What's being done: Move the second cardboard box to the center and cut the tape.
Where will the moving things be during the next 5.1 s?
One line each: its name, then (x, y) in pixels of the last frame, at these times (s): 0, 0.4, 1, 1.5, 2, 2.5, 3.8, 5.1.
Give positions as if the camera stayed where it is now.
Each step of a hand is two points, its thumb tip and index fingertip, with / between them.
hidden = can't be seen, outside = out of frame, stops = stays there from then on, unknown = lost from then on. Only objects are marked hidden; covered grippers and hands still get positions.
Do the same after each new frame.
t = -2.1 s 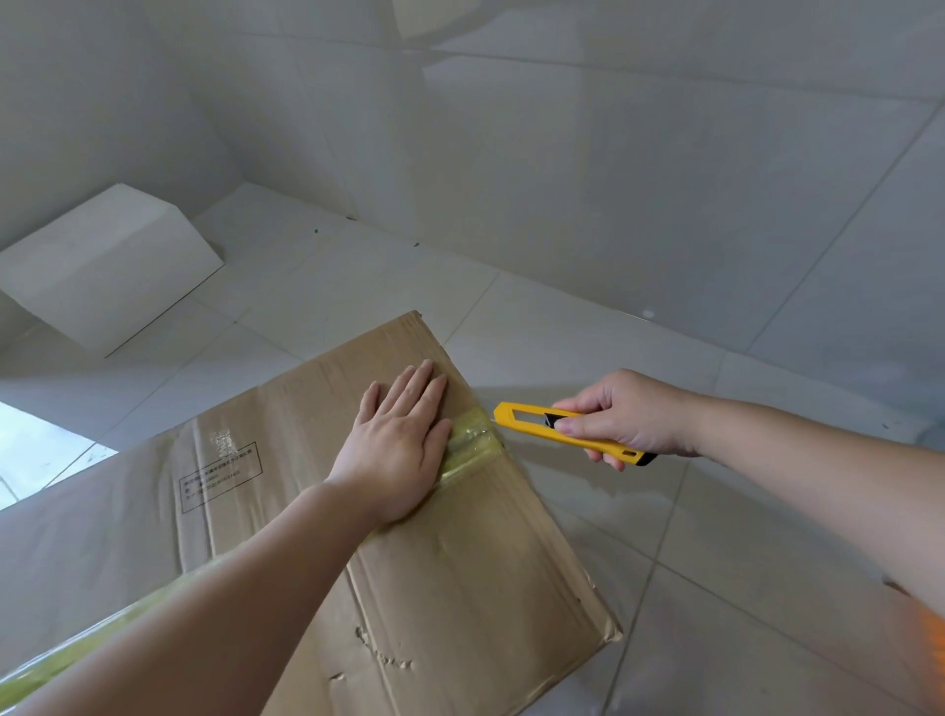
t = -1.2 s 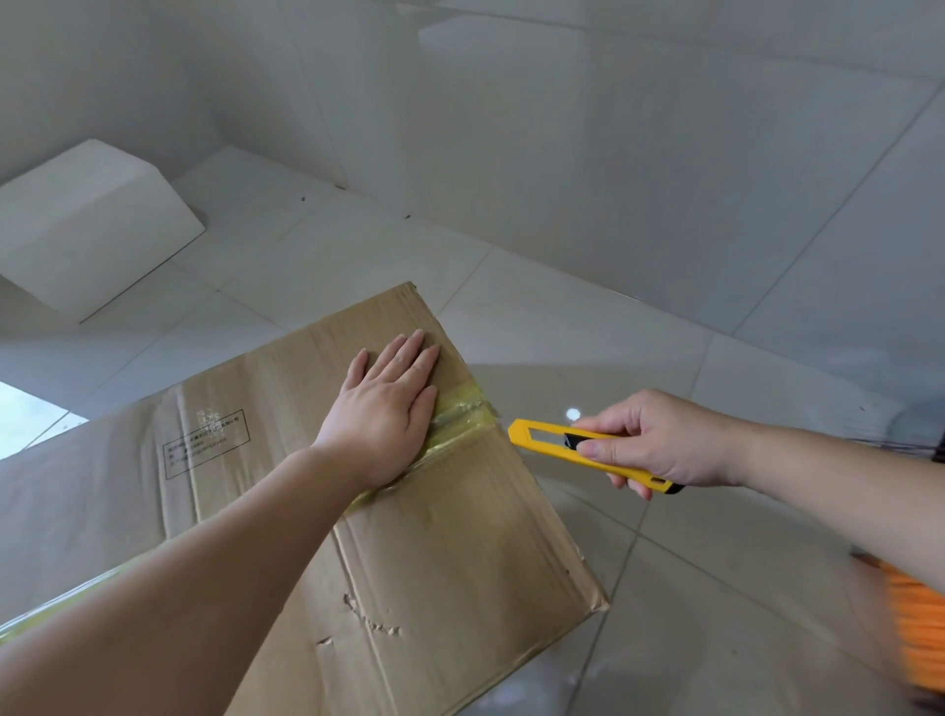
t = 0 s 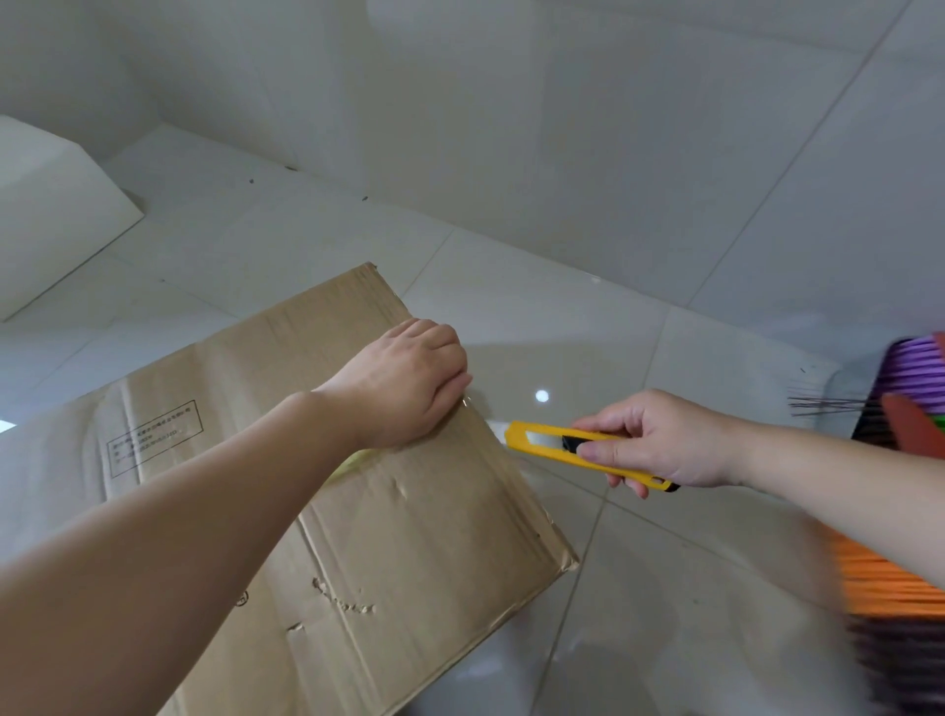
brown cardboard box with yellow tape: (236, 524) (252, 528) (206, 546) (215, 475) (218, 451) (178, 420) (283, 354) (291, 343)
yellow utility knife: (585, 452) (660, 483) (469, 544) (437, 318) (297, 416) (301, 332) (509, 468) (467, 490)
left hand: (463, 369)/(447, 376) (463, 367)/(447, 372) (178, 354)/(186, 332) (101, 394)/(101, 378) outside outside (294, 501)/(273, 490) (342, 472)/(308, 475)
right hand: (578, 450)/(553, 441) (652, 481)/(630, 476) (513, 660)/(448, 534) (429, 352)/(461, 322) (257, 421)/(303, 430) (264, 338)/(303, 340) (496, 451)/(490, 459) (451, 469)/(442, 475)

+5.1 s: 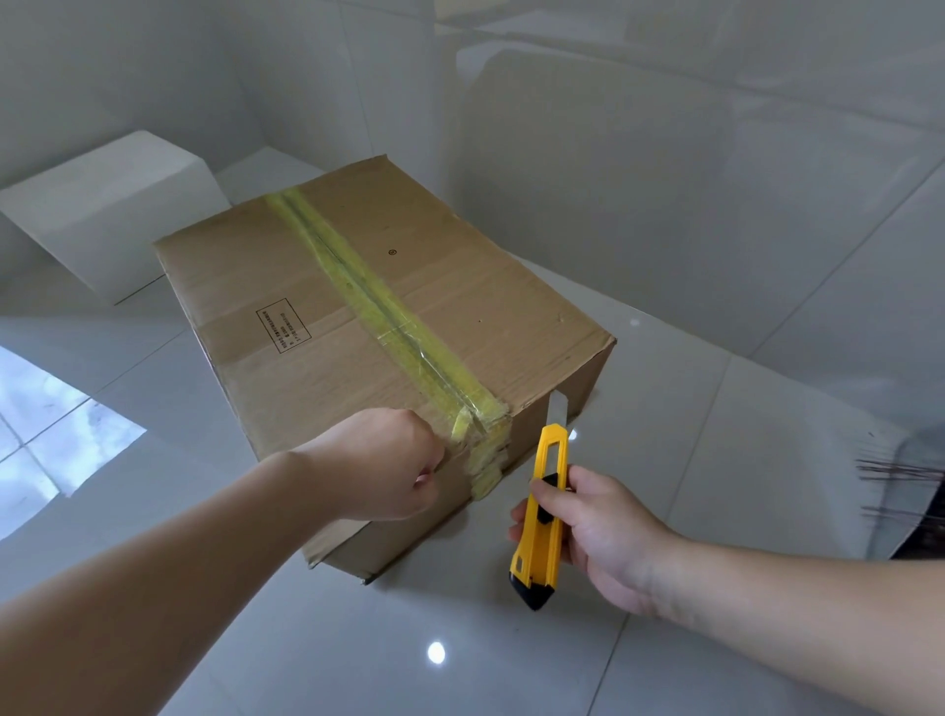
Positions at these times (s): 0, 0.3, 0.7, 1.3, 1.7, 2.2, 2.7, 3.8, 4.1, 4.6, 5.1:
yellow utility knife: (543, 505) (537, 512) (531, 535) (549, 552) (556, 507) (485, 523) (508, 505) (570, 466) (554, 458) (562, 474) (560, 463)
left hand: (428, 473)/(399, 470) (431, 468)/(404, 468) (436, 464)/(412, 465) (440, 461)/(412, 464) (405, 508)/(367, 490) (373, 440)/(317, 454) (389, 446)/(375, 455) (423, 494)/(432, 406) (423, 489)/(434, 411) (423, 471)/(437, 408) (448, 471)/(442, 421)
right hand: (530, 483)/(519, 487) (522, 491)/(516, 496) (509, 507)/(505, 525) (522, 522)/(523, 545) (567, 538)/(545, 484) (508, 548)/(480, 501) (499, 517)/(482, 455) (550, 478)/(545, 422) (545, 478)/(548, 425) (542, 479)/(549, 432) (544, 470)/(551, 427)

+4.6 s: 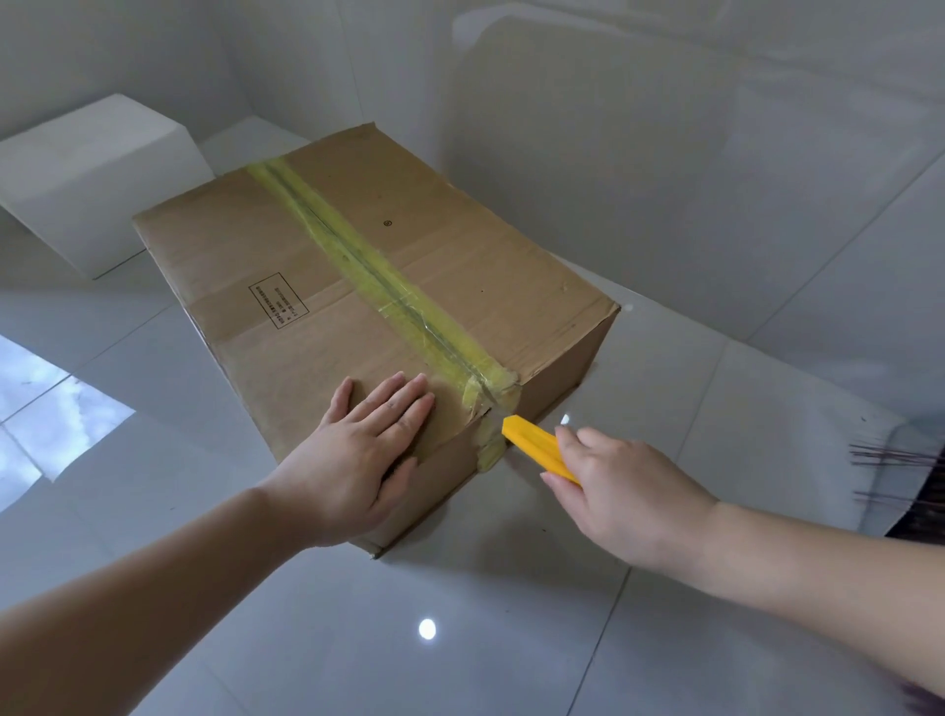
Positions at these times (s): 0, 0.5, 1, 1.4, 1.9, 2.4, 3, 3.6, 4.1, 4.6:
yellow utility knife: (557, 456) (555, 445) (578, 433) (611, 404) (657, 443) (507, 289) (454, 241) (348, 168) (303, 188) (293, 199)
left hand: (413, 452)/(429, 388) (440, 452)/(434, 402) (442, 441)/(431, 448) (447, 436)/(435, 443) (445, 439)/(438, 442) (476, 387)/(445, 402) (312, 272)/(311, 289) (275, 211)/(284, 208) (237, 181)/(240, 189) (238, 175)/(249, 186)
right hand: (536, 461)/(544, 413) (539, 452)/(546, 408) (560, 439)/(566, 393) (592, 404)/(606, 376) (652, 457)/(651, 452) (497, 294)/(507, 304) (455, 253)/(462, 262) (348, 181)/(338, 171) (306, 191)/(284, 157) (302, 203)/(276, 165)

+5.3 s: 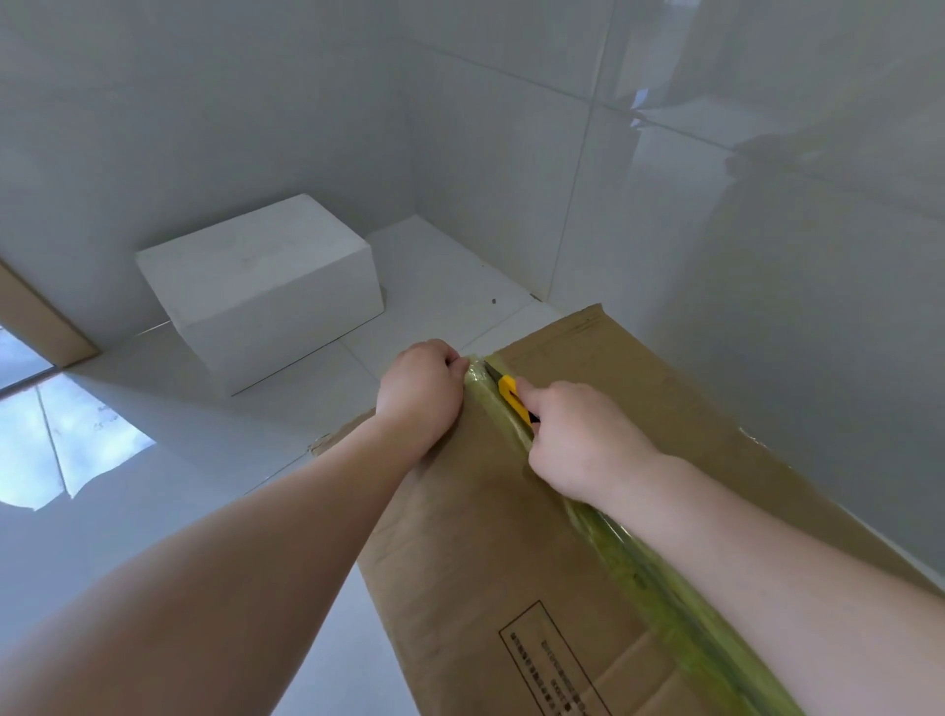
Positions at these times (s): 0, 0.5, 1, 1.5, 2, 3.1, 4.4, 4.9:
yellow utility knife: (524, 410) (558, 457) (577, 480) (595, 504) (627, 542) (714, 647) outside outside
left hand: (458, 353)/(457, 367) (457, 354)/(455, 369) (478, 413)/(517, 403) (486, 427)/(525, 430) (501, 446)/(545, 450) (556, 525)/(602, 531) (663, 658)/(695, 659) outside
right hand: (538, 422)/(509, 365) (577, 472)/(544, 400) (593, 497)/(557, 421) (613, 523)/(574, 443) (653, 566)/(609, 478) (756, 689)/(693, 575) outside outside

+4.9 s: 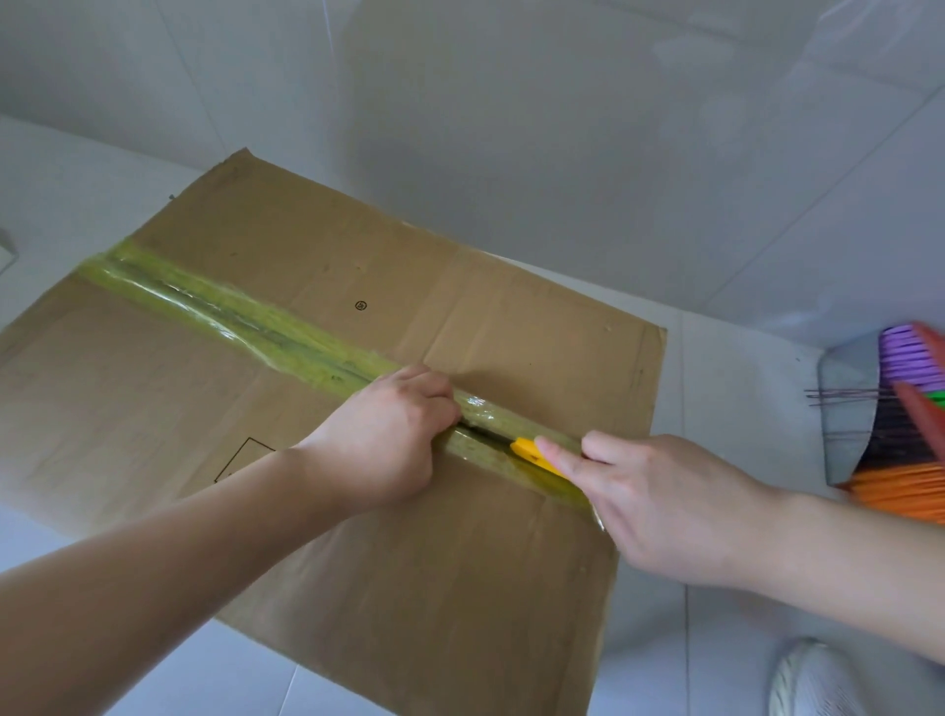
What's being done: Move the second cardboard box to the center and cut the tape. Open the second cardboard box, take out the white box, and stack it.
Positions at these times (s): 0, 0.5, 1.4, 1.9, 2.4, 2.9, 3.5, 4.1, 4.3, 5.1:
brown cardboard box with yellow tape: (340, 410) (340, 410) (340, 410) (340, 410) (340, 410) (340, 410) (340, 410) (340, 410) (340, 410) (366, 421)
yellow utility knife: (558, 464) (603, 486) (714, 528) (783, 514) (621, 391) (573, 349) (698, 254) (642, 316) (633, 326) (698, 332)
left hand: (409, 425)/(443, 429) (448, 444)/(475, 450) (543, 481)/(566, 480) (582, 445)/(609, 452) (585, 411)/(564, 397) (532, 360)/(509, 360) (652, 246)/(617, 206) (670, 282)/(638, 259) (665, 276)/(628, 257) (447, 457)/(479, 421)
right hand: (609, 513)/(556, 446) (673, 544)/(609, 473) (797, 587)/(716, 514) (845, 541)/(773, 483) (640, 398)/(665, 395) (624, 349)/(583, 316) (728, 278)/(725, 228) (656, 321)/(650, 314) (653, 332)/(641, 326) (485, 420)/(468, 373)

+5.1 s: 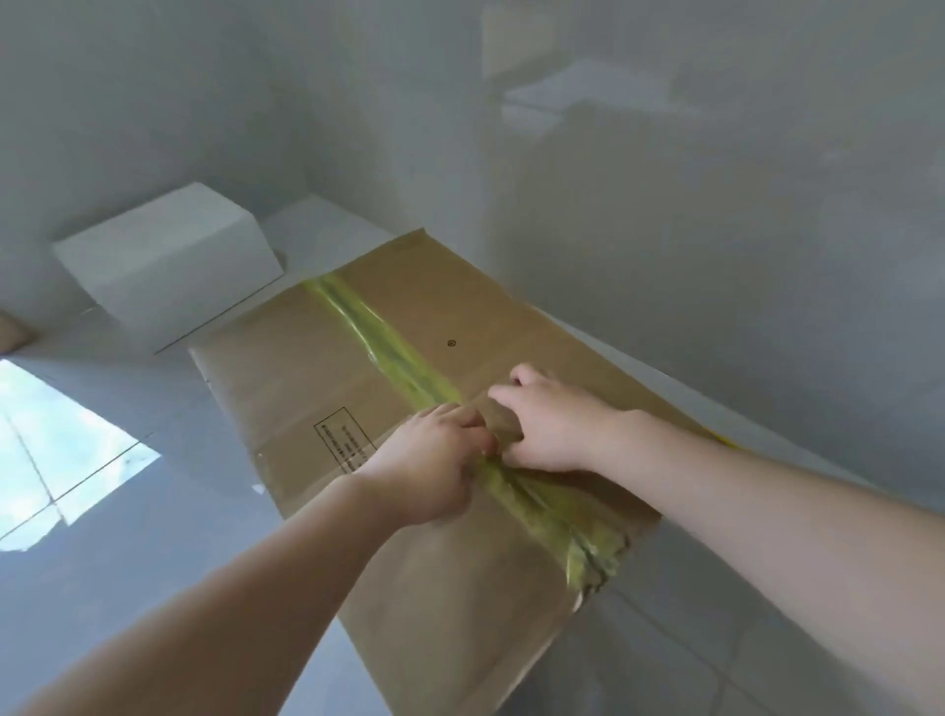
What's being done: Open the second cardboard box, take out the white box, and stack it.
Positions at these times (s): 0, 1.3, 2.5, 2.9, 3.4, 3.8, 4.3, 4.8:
brown cardboard box with yellow tape: (428, 435) (433, 462) (414, 490) (397, 487) (381, 507) (310, 573) (379, 586) (371, 585)
left hand: (453, 465)/(495, 453) (367, 474)/(389, 486) (189, 447)/(185, 479) (134, 481)/(162, 487) (251, 481)/(269, 483) (258, 427)/(288, 426) (350, 453)/(369, 463) (371, 445)/(398, 431)
right hand: (499, 453)/(502, 414) (535, 377)/(507, 375) (96, 714)/(99, 593) outside/(139, 680) (392, 473)/(434, 485) (462, 711)/(508, 608) outside/(538, 708) (424, 670)/(490, 618)

